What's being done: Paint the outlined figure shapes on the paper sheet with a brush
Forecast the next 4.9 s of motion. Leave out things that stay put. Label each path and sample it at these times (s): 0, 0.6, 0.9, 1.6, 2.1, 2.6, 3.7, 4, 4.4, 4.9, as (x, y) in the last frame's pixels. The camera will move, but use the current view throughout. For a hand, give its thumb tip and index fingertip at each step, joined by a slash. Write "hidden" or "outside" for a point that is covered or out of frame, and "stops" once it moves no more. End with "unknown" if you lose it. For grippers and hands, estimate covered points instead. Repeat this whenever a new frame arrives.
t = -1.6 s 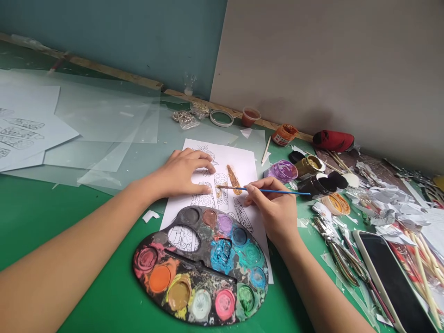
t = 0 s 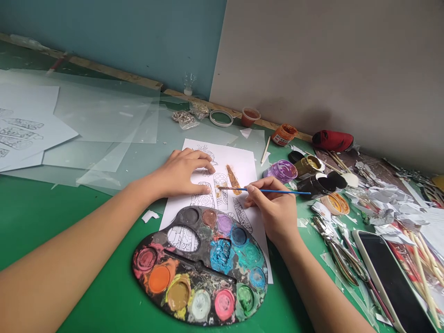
blue-handled paintbrush: (264, 191) (263, 190) (275, 188) (281, 193) (298, 92) (265, 106) (263, 97) (257, 99) (255, 101) (262, 96)
left hand: (209, 191)/(212, 176) (209, 190)/(212, 176) (209, 191)/(211, 176) (200, 177)/(200, 178) (200, 171)/(200, 174) stops
right hand: (246, 185)/(252, 191) (245, 185)/(252, 190) (260, 181)/(265, 185) (290, 183)/(273, 186) (301, 74)/(287, 93) (257, 111)/(259, 106) (256, 103)/(257, 109) (253, 107)/(253, 109) (252, 105)/(253, 109) (257, 106)/(256, 109)

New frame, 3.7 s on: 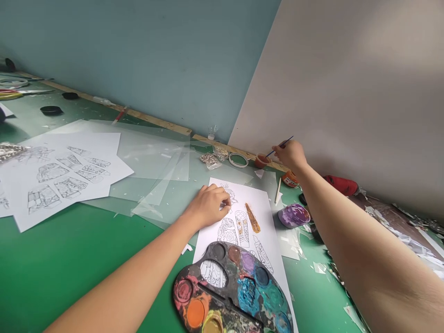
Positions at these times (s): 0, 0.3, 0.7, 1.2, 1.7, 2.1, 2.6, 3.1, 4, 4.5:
blue-handled paintbrush: (279, 147) (274, 149) (272, 150) (278, 147) (290, 145) (295, 153) (294, 153) (312, 150) (260, 245) (272, 253)
right hand: (273, 151)/(274, 156) (270, 153)/(271, 156) (270, 152)/(271, 156) (274, 153)/(273, 156) (286, 147)/(285, 148) (291, 153)/(291, 154) (291, 153)/(291, 153) (313, 144)/(312, 150) (253, 241)/(249, 251) (261, 248)/(257, 262)

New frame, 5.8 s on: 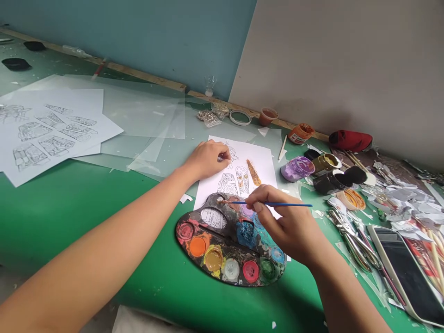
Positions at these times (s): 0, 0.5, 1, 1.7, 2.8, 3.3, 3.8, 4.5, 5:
blue-handled paintbrush: (266, 203) (266, 200) (266, 203) (267, 197) hidden (293, 100) (301, 105) (314, 96) outside
right hand: (256, 204)/(248, 208) (254, 196)/(249, 209) (256, 201)/(248, 211) (257, 194)/(254, 202) unknown

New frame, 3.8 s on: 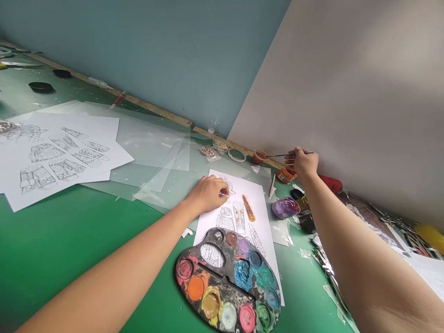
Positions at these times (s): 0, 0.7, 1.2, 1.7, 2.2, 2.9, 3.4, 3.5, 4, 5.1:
blue-handled paintbrush: (290, 154) (300, 150) outside outside outside (414, 329) (369, 295) (365, 292) (358, 293) (359, 309)
white paper scrap: (327, 243) (327, 243) (327, 243) (327, 243) (327, 243) (327, 243) (327, 238) (325, 237) (362, 259) (376, 274)
left hand: (224, 195)/(225, 198) (225, 194)/(226, 197) (230, 193)/(226, 191) (229, 195)/(225, 192) (239, 183)/(231, 183) (438, 314)/(410, 314) (387, 291)/(375, 299) (380, 291)/(372, 300) (366, 286)/(364, 299) (368, 301)/(362, 309)
right hand: (295, 150)/(289, 154) (303, 148)/(299, 149) outside outside outside outside (335, 244)/(332, 242) (323, 240)/(324, 241) (381, 256)/(348, 253) (404, 288)/(370, 268)

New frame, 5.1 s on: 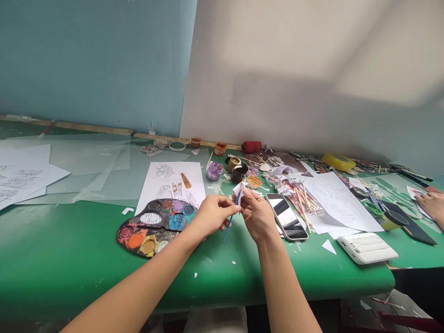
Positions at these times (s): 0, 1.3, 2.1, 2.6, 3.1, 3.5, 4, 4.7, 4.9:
blue-handled paintbrush: (233, 213) (234, 216) (228, 214) (223, 216) (216, 211) (212, 205) (207, 203) (203, 217) (218, 238)
white paper scrap: (239, 190) (246, 188) (247, 198) (243, 189) (253, 193) (279, 170) hidden hidden hidden
left hand: (239, 207)/(235, 212) (240, 215)/(235, 220) (234, 212)/(231, 220) (234, 211)/(230, 220) (228, 203)/(225, 212) (221, 198)/(219, 207) (217, 197)/(210, 207) (211, 211)/(208, 218) (223, 227)/(213, 234)
right hand: (243, 189)/(240, 189) (246, 182)/(247, 188) (250, 189)/(253, 189) (244, 186)/(244, 188) (251, 192)/(252, 194) (278, 171)/(278, 172) (269, 170)/(265, 176) (228, 237)/(229, 224) (220, 248)/(215, 240)

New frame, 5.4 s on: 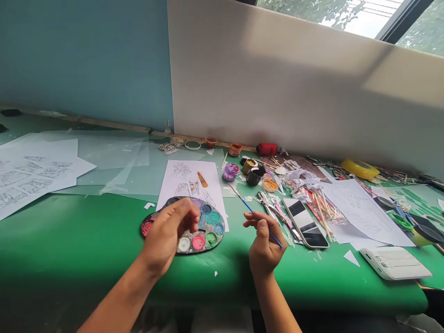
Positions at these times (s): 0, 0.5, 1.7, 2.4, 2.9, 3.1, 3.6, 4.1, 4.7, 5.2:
blue-handled paintbrush: (255, 216) (243, 219) (196, 227) hidden hidden hidden (146, 184) (153, 198) (151, 195) (150, 194)
white paper scrap: hidden hidden hidden hidden hidden hidden (265, 180) (199, 187) (191, 190) (192, 192)
left hand: (199, 199)/(195, 220) (131, 190)/(129, 206) (190, 215)/(194, 224) unknown
right hand: (264, 220)/(253, 216) (241, 224)/(236, 220) (200, 242)/(184, 231) (296, 139)/(293, 134) unknown

